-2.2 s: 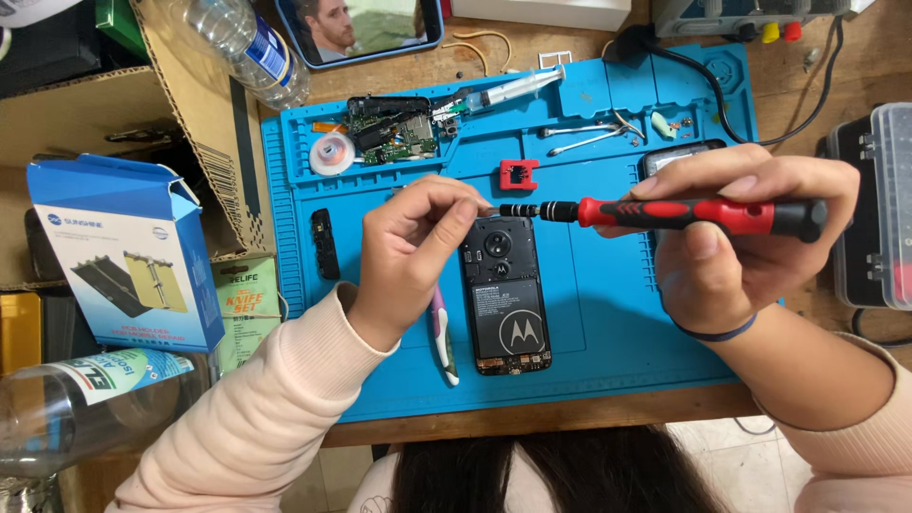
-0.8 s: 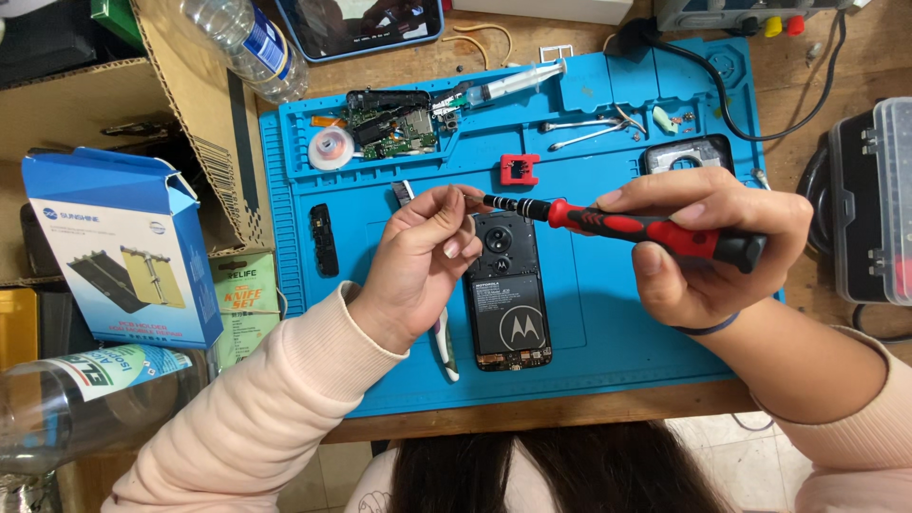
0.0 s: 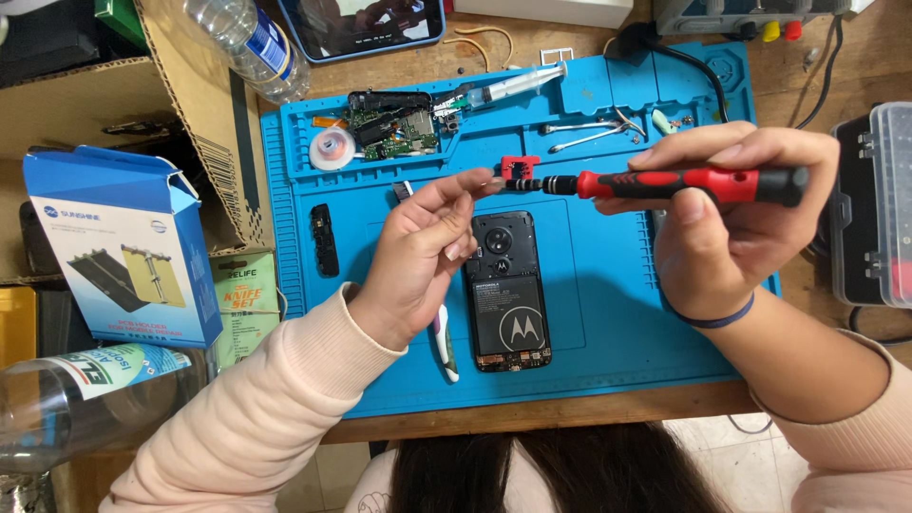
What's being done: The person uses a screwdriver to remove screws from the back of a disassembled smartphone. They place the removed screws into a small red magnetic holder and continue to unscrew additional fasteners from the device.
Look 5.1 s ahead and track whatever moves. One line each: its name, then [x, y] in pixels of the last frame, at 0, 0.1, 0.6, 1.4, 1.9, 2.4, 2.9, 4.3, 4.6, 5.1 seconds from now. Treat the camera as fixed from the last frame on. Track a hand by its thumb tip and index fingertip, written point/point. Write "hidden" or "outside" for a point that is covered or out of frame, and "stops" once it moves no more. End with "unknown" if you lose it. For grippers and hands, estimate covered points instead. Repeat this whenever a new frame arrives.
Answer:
red and black screwdriver: [661, 184] [669, 179] [671, 174] [629, 218] [627, 215] [627, 200] [619, 196] hidden hidden hidden
left hand: [473, 200]/[488, 178] [478, 207]/[492, 190] [457, 218]/[474, 225] [458, 226]/[482, 235] [463, 231]/[491, 239] [467, 231]/[491, 238] [463, 228]/[490, 236] [586, 229]/[644, 236] [586, 213]/[634, 219] [587, 191]/[649, 222]
right hand: [696, 193]/[737, 158] [708, 188]/[753, 150] [710, 181]/[751, 145] [631, 224]/[661, 180] [628, 226]/[653, 177] [627, 206]/[648, 160] [612, 199]/[636, 158] [590, 227]/[596, 141] [601, 208]/[572, 132] [595, 200]/[566, 147]

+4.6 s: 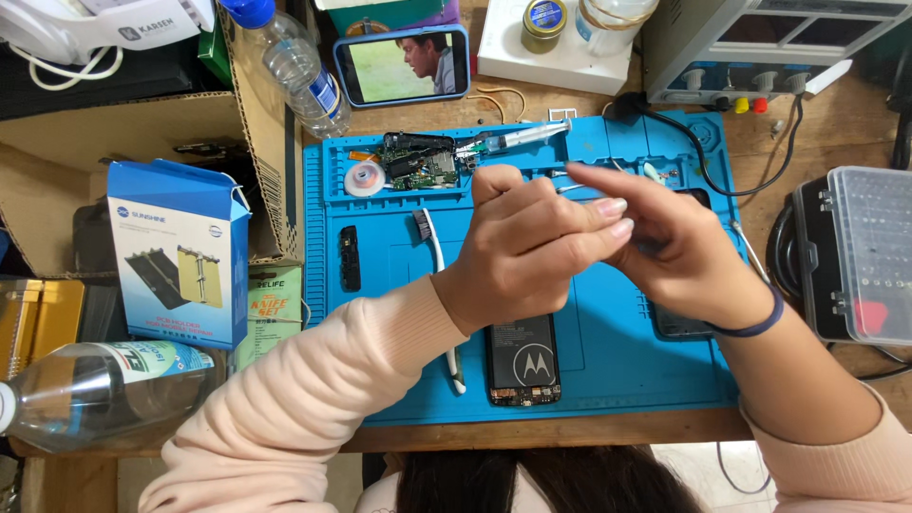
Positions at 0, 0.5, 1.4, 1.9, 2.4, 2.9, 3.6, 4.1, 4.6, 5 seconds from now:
left hand: [591, 230]/[628, 237] [591, 212]/[640, 238] [607, 222]/[631, 249] [596, 207]/[623, 232] [579, 179]/[611, 219] [594, 192]/[614, 231] [611, 224]/[624, 250] [615, 238]/[633, 251] [612, 238]/[627, 242] [599, 221]/[617, 248]
right hand: [601, 235]/[578, 172] [595, 230]/[572, 184] [581, 231]/[602, 210] [580, 252]/[610, 203] [585, 237]/[583, 207] [570, 242]/[604, 207] [609, 234]/[589, 216] [615, 229]/[590, 216] [595, 230]/[635, 206] [591, 229]/[608, 206]

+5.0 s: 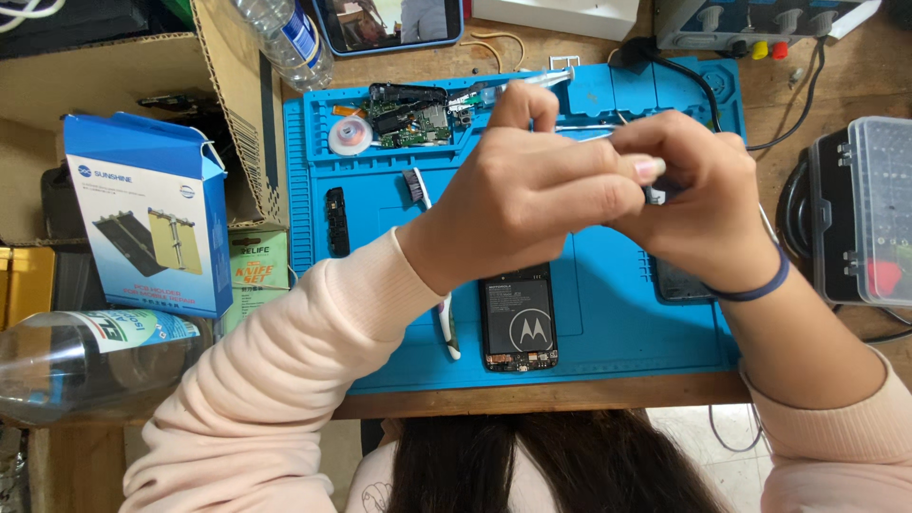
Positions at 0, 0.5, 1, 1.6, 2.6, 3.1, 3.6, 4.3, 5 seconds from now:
small red magnetic holder: hidden hidden hidden hidden [524, 169] [562, 166] [566, 167] [559, 172] [557, 181]
left hand: [604, 170]/[623, 202] [609, 192]/[631, 194] [612, 193]/[630, 212] [611, 188]/[628, 200] [518, 199]/[514, 151] [551, 182]/[550, 151] [565, 143]/[557, 145] [556, 146]/[551, 154] [561, 159]/[553, 164]
right hand: [594, 186]/[613, 160] [588, 194]/[608, 184] [623, 192]/[614, 196] [601, 183]/[618, 189] [567, 215]/[594, 147] [559, 194]/[573, 150] [559, 187]/[580, 147] [555, 194]/[573, 152] [554, 200]/[569, 159]

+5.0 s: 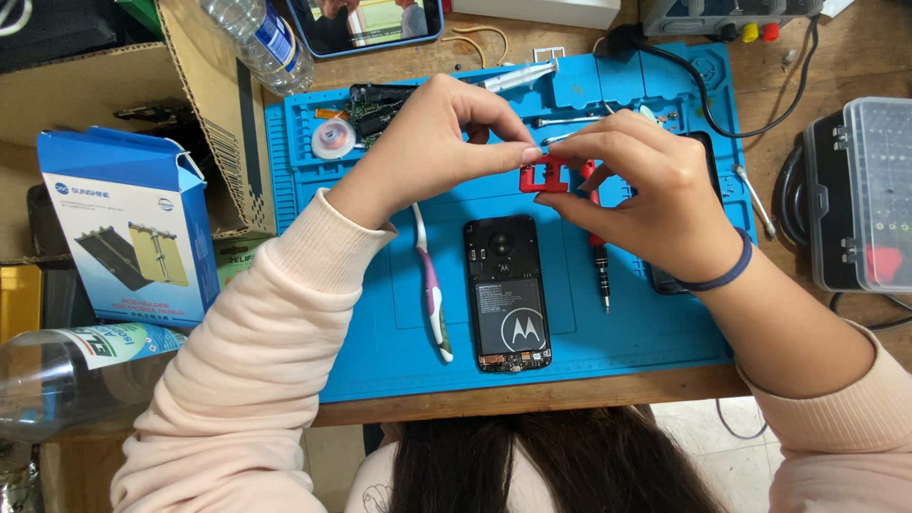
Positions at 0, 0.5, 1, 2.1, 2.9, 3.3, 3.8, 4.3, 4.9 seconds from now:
red and black screwdriver: [597, 235] [597, 235] [597, 235] hidden [641, 173] [630, 178] [638, 185] [641, 192] [644, 192]
small red magnetic holder: [544, 177] [541, 181] [541, 182] [525, 170] stops
left hand: [544, 156]/[537, 161] [532, 166]/[537, 166] [533, 166]/[535, 167] [510, 183]/[505, 203] [455, 205]/[465, 214] [462, 212]/[470, 222] [462, 211]/[472, 220] [470, 215]/[475, 224] [468, 215]/[476, 224]
right hand: [539, 198]/[551, 156] [542, 204]/[548, 160] [541, 203]/[546, 162] [536, 192]/[576, 140] [693, 164]/[701, 140] [673, 171]/[685, 149] [683, 180]/[692, 158] [677, 193]/[693, 172] [689, 192]/[697, 169]

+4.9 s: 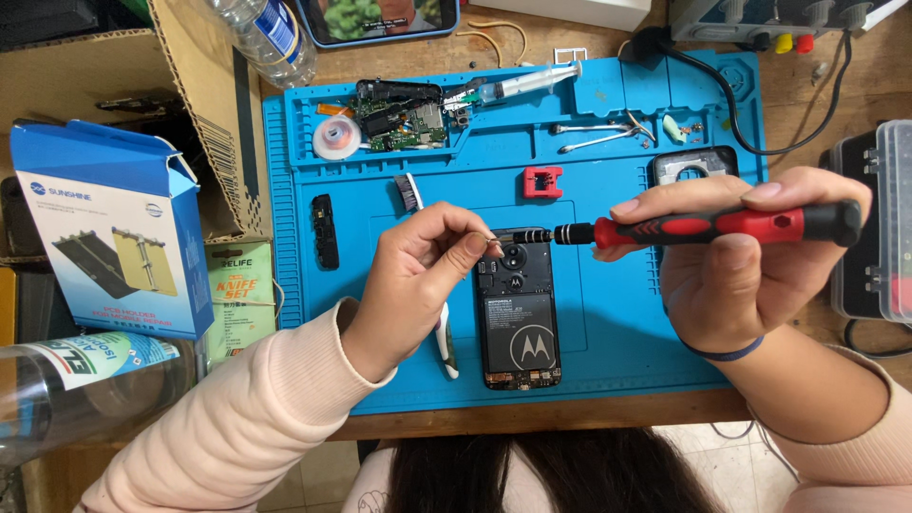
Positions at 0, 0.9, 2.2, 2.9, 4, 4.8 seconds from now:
red and black screwdriver: [685, 228] [674, 229] [689, 225] [636, 191] [602, 205] [625, 227]
left hand: [486, 237]/[492, 245] [484, 235]/[491, 240] [483, 230]/[492, 237] [473, 217]/[481, 222] [589, 258]/[626, 206] [633, 212]/[668, 215]
right hand: [747, 240]/[755, 213] [728, 243]/[744, 215] [739, 234]/[765, 204] [639, 186]/[677, 162] [570, 224]/[617, 180] [545, 227]/[626, 210]

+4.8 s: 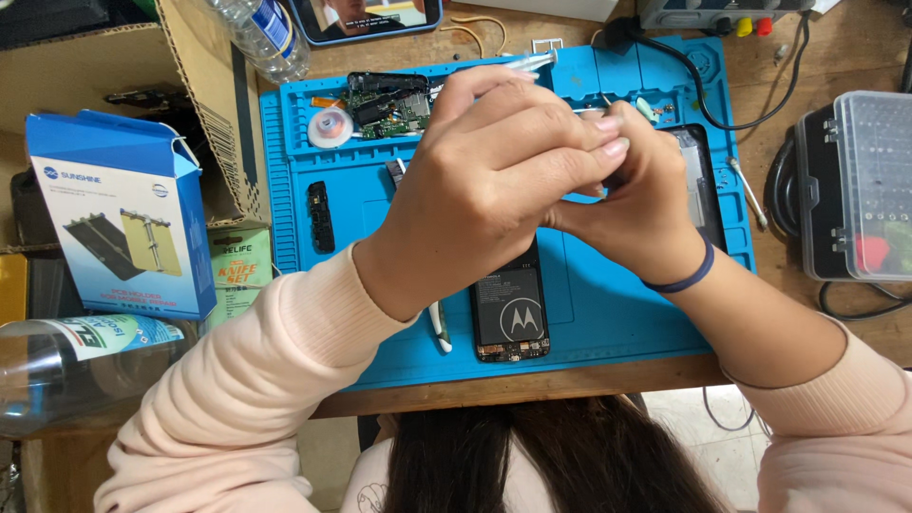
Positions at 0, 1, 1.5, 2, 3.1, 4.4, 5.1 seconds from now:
red and black screwdriver: [593, 182] [570, 186] [557, 190] hidden [587, 134] [622, 122] [628, 129]
left hand: [588, 150]/[619, 152] [593, 152]/[607, 149] [579, 150]/[606, 151] [585, 146]/[614, 142] [505, 288]/[488, 212] [514, 225]/[507, 214] [513, 223]/[510, 219]
right hand: [525, 194]/[596, 172] [529, 198]/[579, 198] [560, 195]/[567, 197] [523, 194]/[536, 196] [535, 169]/[540, 164] [580, 149]/[580, 145] [581, 158]/[582, 155]

